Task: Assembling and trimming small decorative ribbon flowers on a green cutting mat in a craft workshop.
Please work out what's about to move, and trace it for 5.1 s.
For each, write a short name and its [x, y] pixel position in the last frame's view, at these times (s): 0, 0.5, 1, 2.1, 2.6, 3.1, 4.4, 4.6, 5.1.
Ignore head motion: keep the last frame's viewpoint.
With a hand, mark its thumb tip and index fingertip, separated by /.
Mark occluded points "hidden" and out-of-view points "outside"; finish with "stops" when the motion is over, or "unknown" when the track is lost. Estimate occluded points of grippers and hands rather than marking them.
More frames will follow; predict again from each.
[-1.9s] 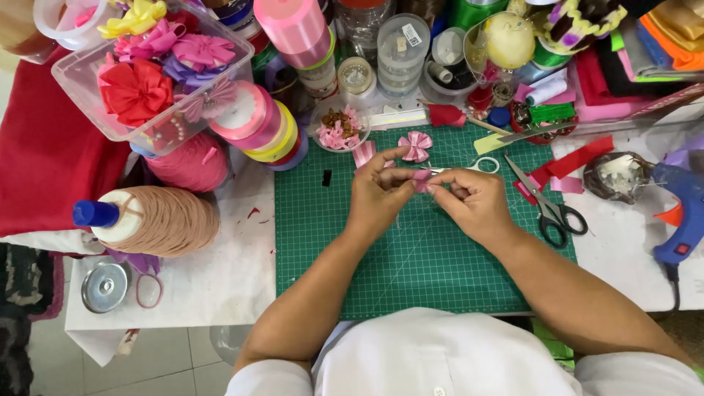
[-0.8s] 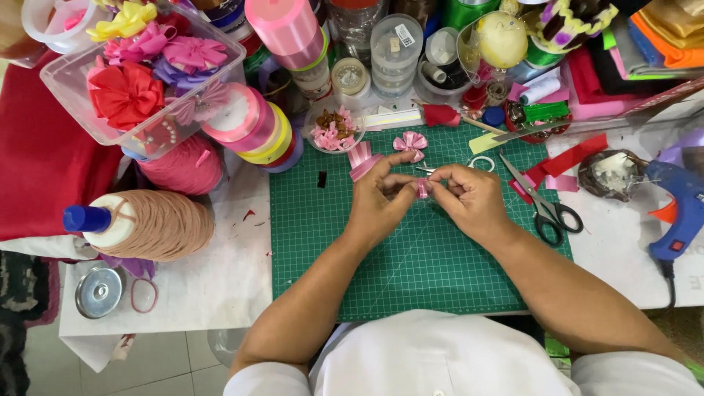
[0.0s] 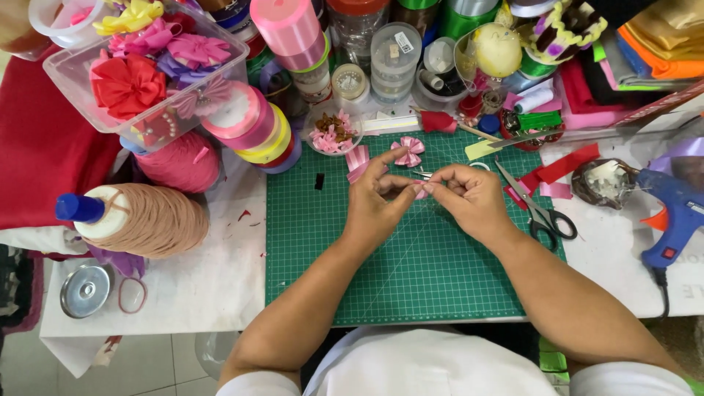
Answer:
small folded pink ribbon piece: [424, 190] [420, 193] [412, 188] [410, 190] [413, 191] [416, 192] [389, 175] [397, 179] [417, 198]
sewing needle with thread: hidden [426, 184] [418, 178] [418, 179] [420, 180] [419, 184] [511, 208] [529, 213] [426, 187]
left hand: [419, 189]/[410, 146] [421, 192]/[406, 145] [416, 185]/[391, 139] [413, 185]/[384, 138] [415, 185]/[385, 139] [418, 190]/[389, 140] [387, 167]/[358, 131] [394, 173]/[370, 136] [417, 192]/[401, 144]
right hand: [427, 189]/[426, 185] [431, 189]/[428, 189] [429, 185]/[419, 176] [423, 190]/[418, 182] [422, 189]/[419, 182] [422, 190]/[419, 185] [624, 236]/[625, 229] [527, 207]/[528, 199] [433, 196]/[429, 188]

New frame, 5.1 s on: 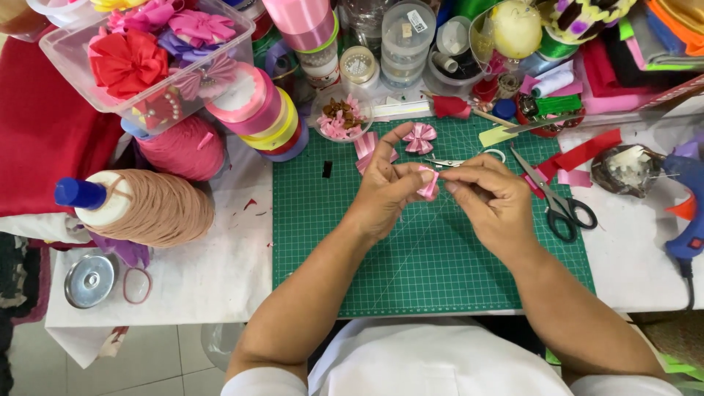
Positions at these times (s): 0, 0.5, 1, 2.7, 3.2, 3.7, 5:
small folded pink ribbon piece: [429, 185] [429, 184] [429, 185] [435, 183] [418, 169] [418, 169] [429, 180]
sewing needle with thread: [439, 173] [441, 173] [441, 173] [470, 163] hidden hidden [439, 169]
left hand: [429, 178]/[412, 128] [431, 179]/[412, 128] [431, 179]/[411, 129] [438, 178]/[410, 128] [421, 162]/[390, 118] [418, 164]/[385, 117] [431, 174]/[404, 125]
right hand: [446, 182]/[442, 174] [447, 181]/[441, 175] [447, 179]/[440, 173] [487, 180]/[488, 178] unknown

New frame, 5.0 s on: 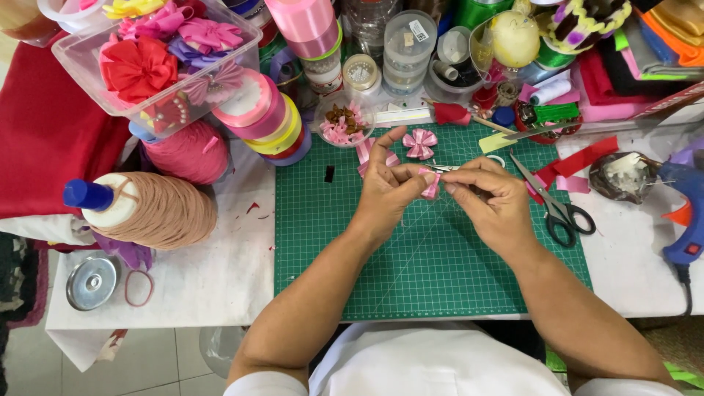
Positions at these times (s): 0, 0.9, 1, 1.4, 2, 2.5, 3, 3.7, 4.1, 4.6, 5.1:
small folded pink ribbon piece: [430, 185] [435, 184] [432, 183] [428, 177] [407, 162] [433, 177] [440, 180] [425, 174] [428, 177] [433, 182] [434, 182]
sewing needle with thread: [440, 174] [440, 171] [437, 174] [481, 168] [452, 166] [434, 165] [442, 170] [436, 161] [436, 171] stops
left hand: [432, 178]/[406, 131] [437, 181]/[407, 132] [435, 182]/[406, 131] [430, 172]/[400, 128] [408, 155]/[372, 114] [434, 174]/[398, 124] [441, 177]/[408, 128] [422, 169]/[390, 127] [427, 173]/[396, 125] [432, 179]/[403, 129] [433, 179]/[404, 129]
right hand: [446, 184]/[439, 176] [443, 181]/[435, 171] [443, 181]/[437, 172] [531, 184]/[527, 179] [644, 199]/[656, 196] [447, 173]/[440, 164] [445, 171]/[440, 174] [446, 175]/[439, 165] [441, 187]/[434, 175] [447, 187]/[437, 177] [451, 185]/[443, 171]

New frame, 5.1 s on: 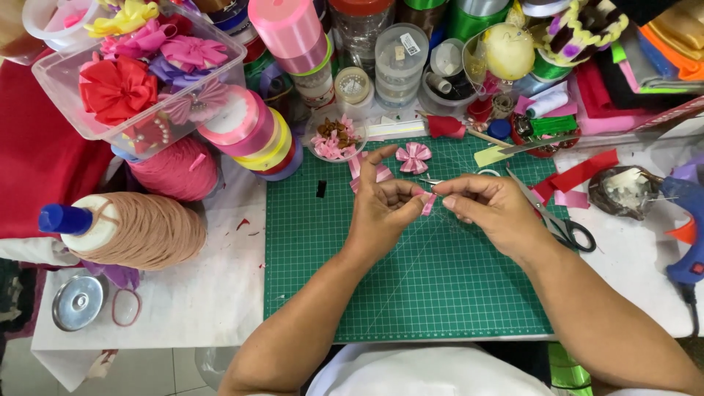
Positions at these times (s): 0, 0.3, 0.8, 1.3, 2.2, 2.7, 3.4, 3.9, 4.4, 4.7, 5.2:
left hand: [425, 200]/[395, 148] [427, 202]/[396, 150] [426, 200]/[397, 150] [426, 200]/[396, 150] [424, 203]/[407, 155] [427, 208]/[413, 162] [430, 205]/[406, 150] [427, 203]/[401, 148] [424, 201]/[396, 147] [422, 199]/[398, 153] [427, 200]/[399, 157]
right hand: [445, 206]/[437, 190] [441, 209]/[432, 197] [443, 208]/[433, 198] [440, 208]/[432, 201] [439, 209]/[433, 202] [437, 213]/[435, 205] [439, 207]/[439, 201] [440, 206]/[438, 200] [438, 206]/[433, 196] stops

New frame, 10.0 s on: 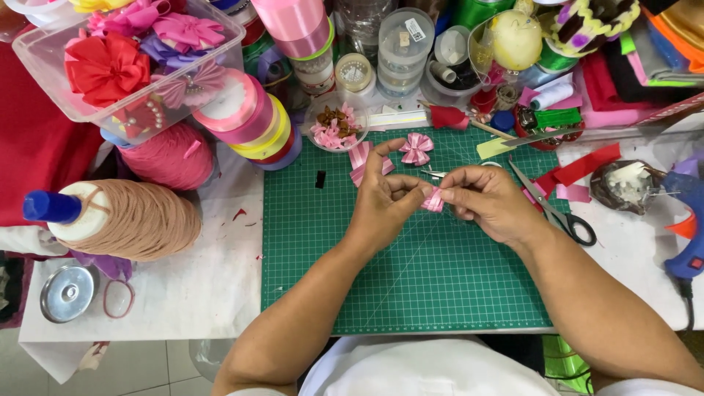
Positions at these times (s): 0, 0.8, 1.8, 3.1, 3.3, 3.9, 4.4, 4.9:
sewing needle with thread: [439, 187] [435, 188] [437, 188] [432, 182] [429, 177] stops
right hand: [441, 196]/[441, 191] [439, 197]/[438, 191] [441, 198]/[437, 192] [436, 198]/[434, 184] [436, 197]/[433, 181] stops

